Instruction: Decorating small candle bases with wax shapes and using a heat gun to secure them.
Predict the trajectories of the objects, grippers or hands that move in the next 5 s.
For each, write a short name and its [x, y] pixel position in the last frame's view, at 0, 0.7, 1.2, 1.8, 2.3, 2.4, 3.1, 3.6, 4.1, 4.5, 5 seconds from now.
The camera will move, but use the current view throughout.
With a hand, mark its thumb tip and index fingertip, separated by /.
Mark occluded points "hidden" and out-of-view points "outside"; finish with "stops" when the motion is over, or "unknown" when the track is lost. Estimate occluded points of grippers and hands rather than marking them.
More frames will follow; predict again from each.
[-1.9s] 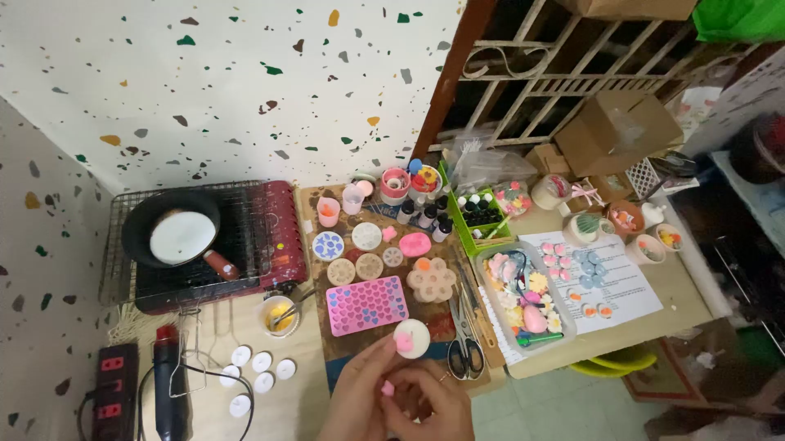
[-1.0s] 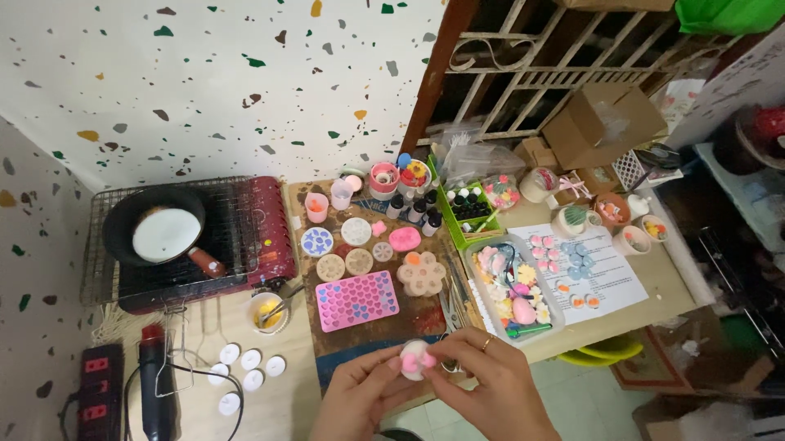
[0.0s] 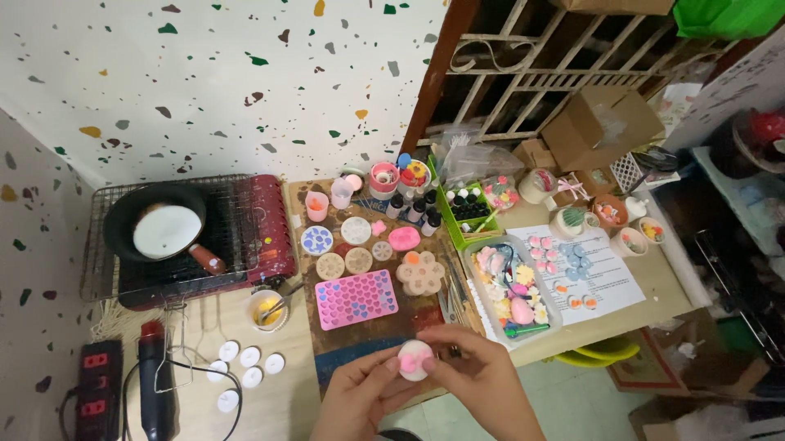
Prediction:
white tealight with pink decoration: [415, 360] [410, 356] [406, 348] [396, 348] [382, 353] [380, 354] [399, 364] [403, 363] [402, 360] stops
small pink wax shape: [423, 361] [416, 353] [412, 346] hidden hidden hidden hidden hidden hidden hidden [405, 359]
left hand: [391, 361]/[409, 351] [386, 357]/[406, 345] [382, 351]/[398, 339] [387, 351]/[397, 340] [373, 357]/[383, 344] [372, 357]/[381, 345] [371, 366]/[392, 352] [377, 367]/[395, 353] [377, 362]/[394, 348] stops
right hand: [427, 360]/[425, 336] [424, 354]/[416, 337] [420, 349]/[413, 328] [409, 348]/[405, 331] [393, 355]/[390, 338] [391, 357]/[388, 338] [399, 378]/[404, 344] [403, 376]/[409, 346] [401, 371]/[406, 341] [400, 367]/[405, 337] [414, 359]/[406, 338]

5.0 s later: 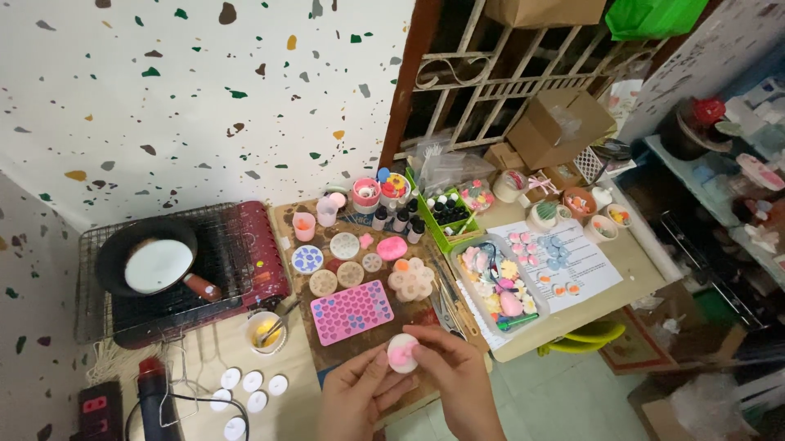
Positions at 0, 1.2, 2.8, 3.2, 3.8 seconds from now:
white tealight with pink decoration: [402, 353] [399, 355] [558, 302] [546, 295] [546, 295]
right hand: [417, 350]/[407, 333] [400, 384]/[403, 333] [546, 311]/[554, 304] [521, 357]/[514, 363] [437, 314]/[417, 323]

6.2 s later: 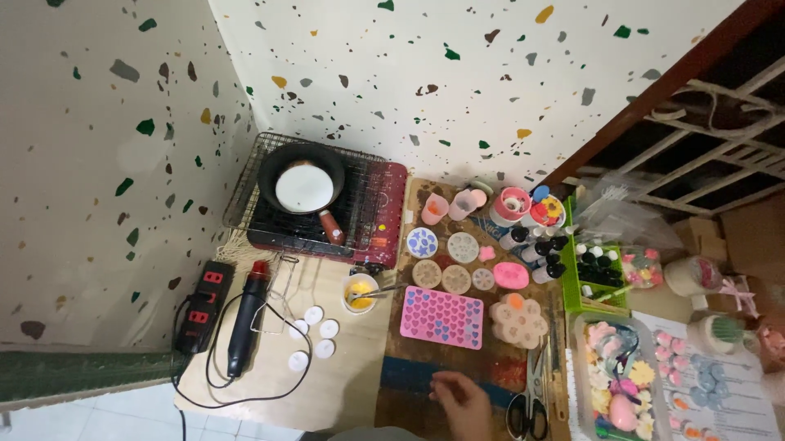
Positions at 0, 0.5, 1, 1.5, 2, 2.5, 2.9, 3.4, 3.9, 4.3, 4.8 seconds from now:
white tealight candle: [313, 315] [313, 315] [313, 315] [313, 315] [313, 315] [313, 315] [313, 315] [313, 315] [366, 334] [410, 349] [464, 368]
white tealight candle: [329, 328] [329, 328] [329, 328] [329, 328] [329, 328] [331, 324] [369, 336] [423, 353] stops
white tealight candle: hidden [467, 366] [497, 346] [449, 350] [436, 367] stops
white tealight candle: [298, 360] [298, 360] [298, 360] [298, 360] [298, 360] [298, 360] [298, 360] [298, 360] [300, 348] [308, 358] [385, 364]
right hand: [438, 400]/[440, 385] [468, 375]/[486, 359] [506, 353]/[498, 337] [455, 348]/[455, 347] [370, 372]/[369, 343] [321, 361]/[324, 324] [354, 372]/[356, 341] [348, 353]/[333, 322] [317, 339]/[305, 326] [424, 368]/[435, 371] [458, 380]/[476, 366]

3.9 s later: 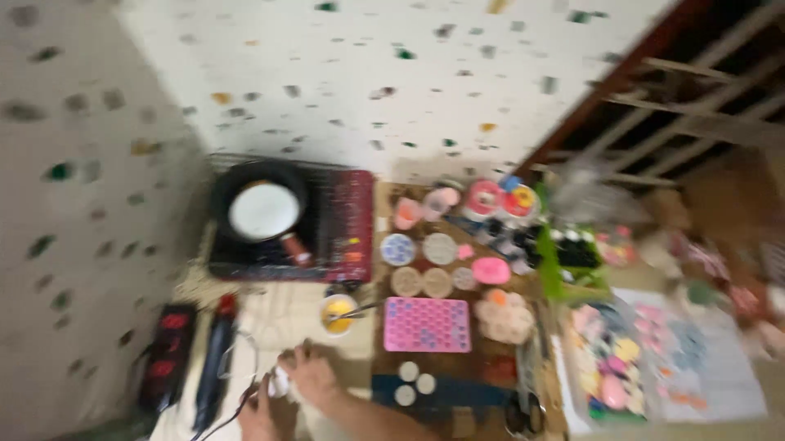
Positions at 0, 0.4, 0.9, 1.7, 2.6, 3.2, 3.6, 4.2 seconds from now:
white tealight candle: [348, 358] [394, 367] [450, 378] [446, 379] [447, 379] [431, 377] [432, 378] hidden
white tealight candle: [277, 383] [287, 392] [370, 388] [392, 383] [391, 380] [393, 384] [395, 388] hidden
left hand: [285, 390]/[262, 376] [310, 379]/[298, 368] [373, 397]/[364, 373] [398, 402]/[400, 359] [387, 397]/[396, 360] [384, 388]/[387, 359] [379, 374]/[379, 356] [413, 347]/[432, 356]
right hand: [294, 371]/[279, 359] [409, 386]/[421, 386] [445, 391]/[461, 373] [431, 407]/[450, 368] outside/[401, 402] [434, 396]/[441, 363] [451, 397]/[460, 390] [473, 396]/[451, 366]

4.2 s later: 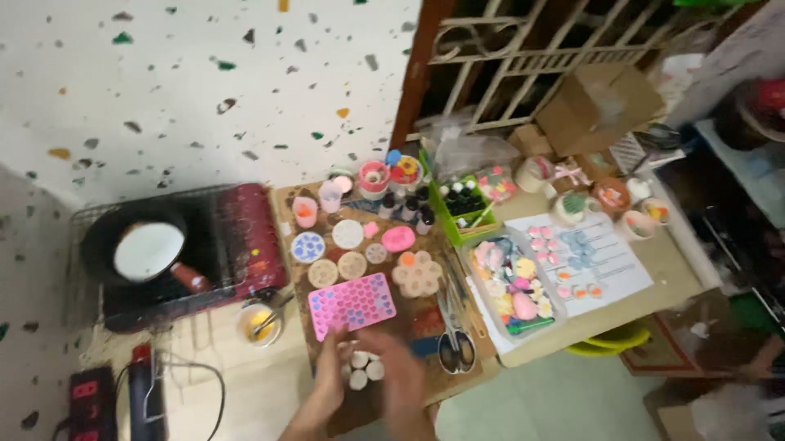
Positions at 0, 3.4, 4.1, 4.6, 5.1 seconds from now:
right hand: [386, 355]/[365, 336] [604, 139]/[599, 131] [566, 143]/[563, 142] [578, 139]/[573, 138] [670, 134]/[666, 128]

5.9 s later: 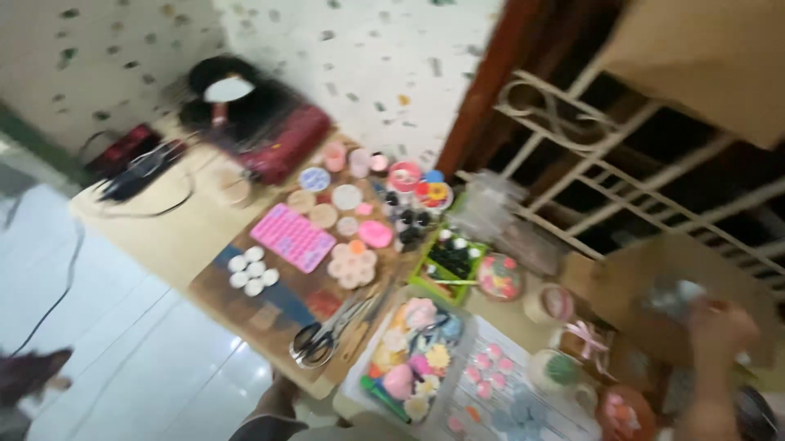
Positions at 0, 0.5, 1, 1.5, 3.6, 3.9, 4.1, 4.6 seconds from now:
round mold with blue stars: [315, 179] [315, 179] [315, 179] [315, 179] [317, 175] [327, 177] [304, 203] [233, 238]
right hand: [700, 299]/[708, 310] [607, 261]/[615, 253] [447, 294]/[430, 302] [283, 280]/[298, 278] [313, 176]/[329, 168] [327, 178]/[343, 176] [309, 203]/[324, 199] [264, 254]/[261, 246]

